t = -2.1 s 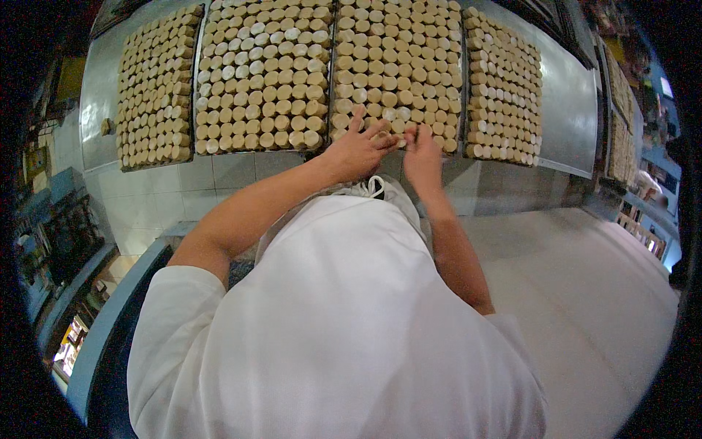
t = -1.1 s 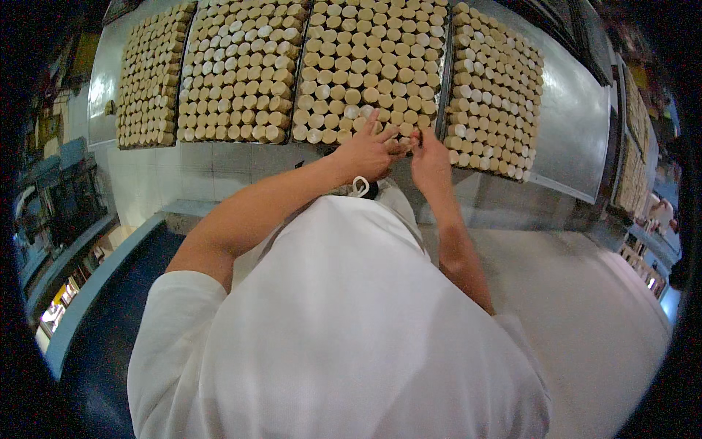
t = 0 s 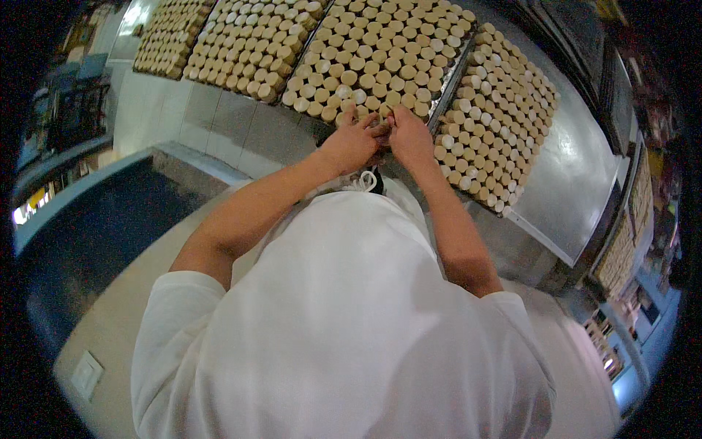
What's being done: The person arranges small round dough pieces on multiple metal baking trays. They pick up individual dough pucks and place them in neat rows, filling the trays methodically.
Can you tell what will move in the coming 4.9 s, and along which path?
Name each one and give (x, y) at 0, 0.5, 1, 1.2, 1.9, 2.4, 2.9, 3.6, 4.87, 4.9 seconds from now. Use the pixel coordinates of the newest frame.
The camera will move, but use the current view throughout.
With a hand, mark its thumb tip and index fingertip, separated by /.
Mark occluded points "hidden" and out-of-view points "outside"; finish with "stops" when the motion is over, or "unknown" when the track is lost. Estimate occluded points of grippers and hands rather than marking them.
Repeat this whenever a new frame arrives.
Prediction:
small dark hand tool: (392, 115) (374, 92) (344, 88) (342, 82) (320, 77) (324, 54) (337, 71) (368, 81) (402, 108) (404, 108)
left hand: (379, 159)/(384, 136) (369, 147)/(366, 124) (342, 140)/(349, 112) (336, 139)/(346, 110) (316, 122)/(321, 106) (308, 108)/(308, 86) (318, 109)/(321, 94) (345, 125)/(353, 97) (381, 145)/(385, 119) (383, 145)/(385, 119)
right hand: (394, 116)/(399, 115) (371, 98)/(374, 92) (344, 86)/(349, 83) (341, 85)/(348, 80) (322, 76)/(328, 73) (314, 59)/(320, 57) (335, 72)/(342, 69) (362, 82)/(370, 82) (406, 112)/(407, 105) (406, 113)/(406, 106)

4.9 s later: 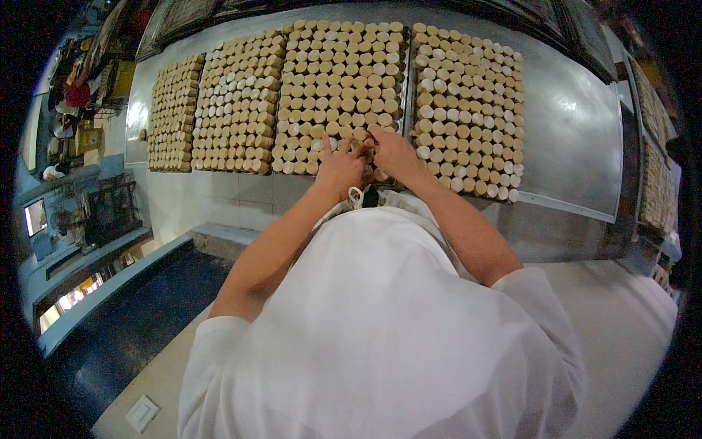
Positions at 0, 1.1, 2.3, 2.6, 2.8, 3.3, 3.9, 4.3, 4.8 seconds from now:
small dark hand tool: (371, 136) (372, 106) (323, 116) (310, 118) (296, 110) (284, 110) (286, 80) (302, 88) (319, 101)
left hand: (370, 175)/(366, 151) (370, 164)/(369, 144) (329, 155)/(327, 136) (321, 155)/(319, 135) (315, 153)/(311, 134) (302, 150)/(296, 130) (302, 140)/(295, 119) (306, 134)/(297, 115) (320, 146)/(316, 123)
right hand: (374, 140)/(373, 134) (372, 117)/(374, 110) (322, 117)/(327, 114) (310, 125)/(314, 116) (293, 115)/(298, 110) (283, 110)/(286, 104) (277, 83)/(286, 79) (299, 92)/(301, 88) (313, 105)/(322, 99)

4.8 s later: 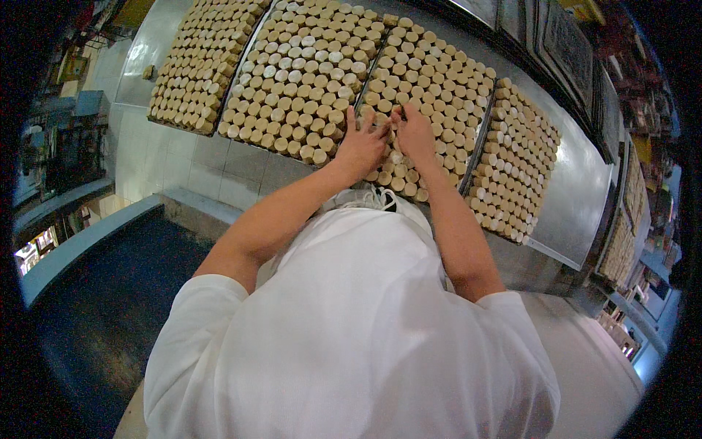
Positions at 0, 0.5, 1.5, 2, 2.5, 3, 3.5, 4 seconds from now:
small dark hand tool: (401, 114) (440, 122) (469, 143) (469, 149) (479, 126) (451, 124) (469, 125) (456, 125)
left hand: (383, 157)/(384, 132) (405, 163)/(409, 137) (428, 174)/(437, 154) (435, 178)/(448, 158) (445, 174)/(454, 150) (426, 170)/(435, 144) (424, 167)/(433, 136) (430, 164)/(437, 142)
right hand: (396, 116)/(403, 112) (426, 125)/(431, 124) (463, 138)/(467, 141) (467, 149)/(470, 146) (476, 128)/(478, 126) (450, 125)/(455, 122) (464, 123)/(468, 122) (450, 122)/(456, 124)

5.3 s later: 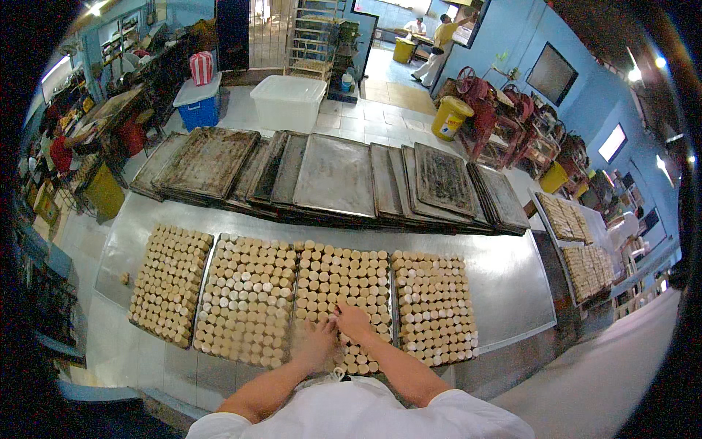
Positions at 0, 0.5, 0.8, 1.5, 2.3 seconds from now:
small dark hand tool: (338, 309) (339, 307) (345, 309) (332, 306) (304, 305)
left hand: (344, 344)/(335, 323) (339, 348)/(336, 326) (328, 347)/(329, 322) (325, 340)/(323, 322) (315, 333)/(305, 316)
right hand: (336, 311)/(341, 310) (333, 311)/(338, 310) (340, 308)/(345, 308) (331, 310)/(332, 307) (303, 307)/(306, 303)

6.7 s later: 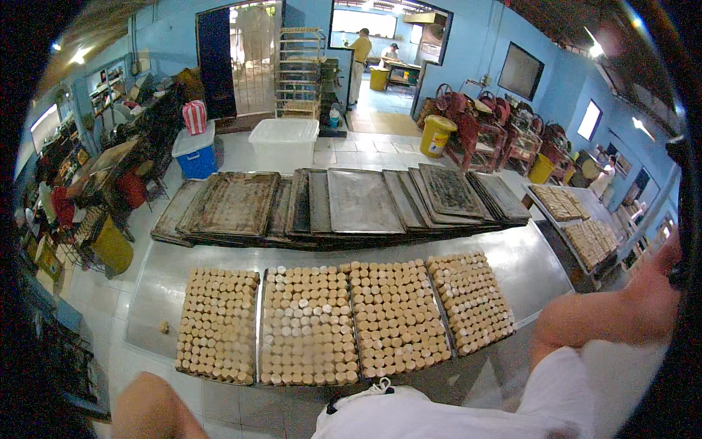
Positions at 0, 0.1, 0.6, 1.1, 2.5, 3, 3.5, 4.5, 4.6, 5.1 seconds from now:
small dark hand tool: hidden (585, 239) (400, 317) (363, 309) (358, 256) (353, 257) (373, 246) (378, 251) (379, 248) (370, 253)
left hand: (119, 361)/(54, 347) (160, 348)/(107, 326) (348, 342)/(346, 330) (362, 333)/(358, 320) (370, 296)/(354, 281) (366, 283)/(356, 270) (348, 273)/(345, 264) (342, 279)/(340, 275) (342, 273)/(341, 271) (348, 277)/(354, 262)
right hand: (616, 209)/(623, 190) (559, 219)/(564, 204) (394, 318)/(398, 316) (366, 309)/(363, 297) (354, 260)/(354, 254) (353, 260)/(352, 253) (371, 248)/(370, 240) (373, 254)/(373, 245) (374, 252)/(374, 242) (367, 254)/(366, 245)

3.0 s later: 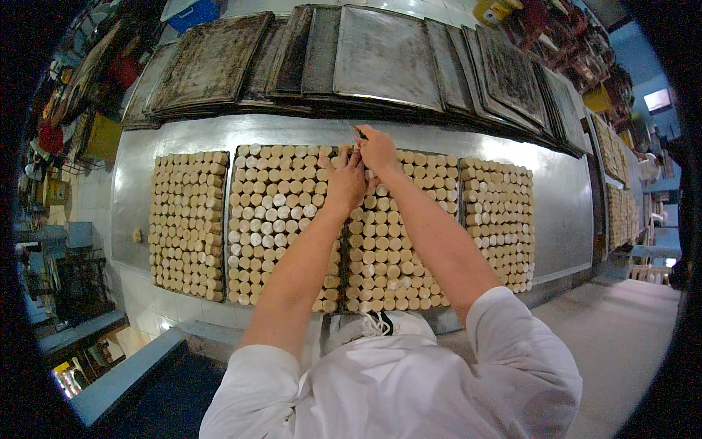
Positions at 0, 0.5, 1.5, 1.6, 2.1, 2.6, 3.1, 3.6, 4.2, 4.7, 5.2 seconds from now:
small dark hand tool: (360, 133) (391, 124) (397, 133) (399, 129) (385, 133) (381, 147) (378, 176) (387, 187) (385, 212) (387, 203) (393, 168)
left hand: (372, 173)/(363, 150) (349, 156)/(347, 142) (341, 159)/(340, 152) (343, 152)/(342, 147) (350, 159)/(361, 138) (359, 182)/(368, 165) (357, 206)/(366, 187) (353, 223)/(363, 203) (352, 247)/(364, 227) (388, 243)/(379, 216) (392, 216)/(382, 192)
right hand: (359, 137)/(359, 126) (388, 126)/(388, 114) (389, 137)/(392, 122) (391, 134)/(394, 118) (381, 134)/(382, 120) (381, 157)/(378, 142) (375, 176)/(379, 166) (383, 192)/(386, 179) (380, 220)/(384, 205) (389, 209)/(388, 191) (387, 179)/(392, 162)

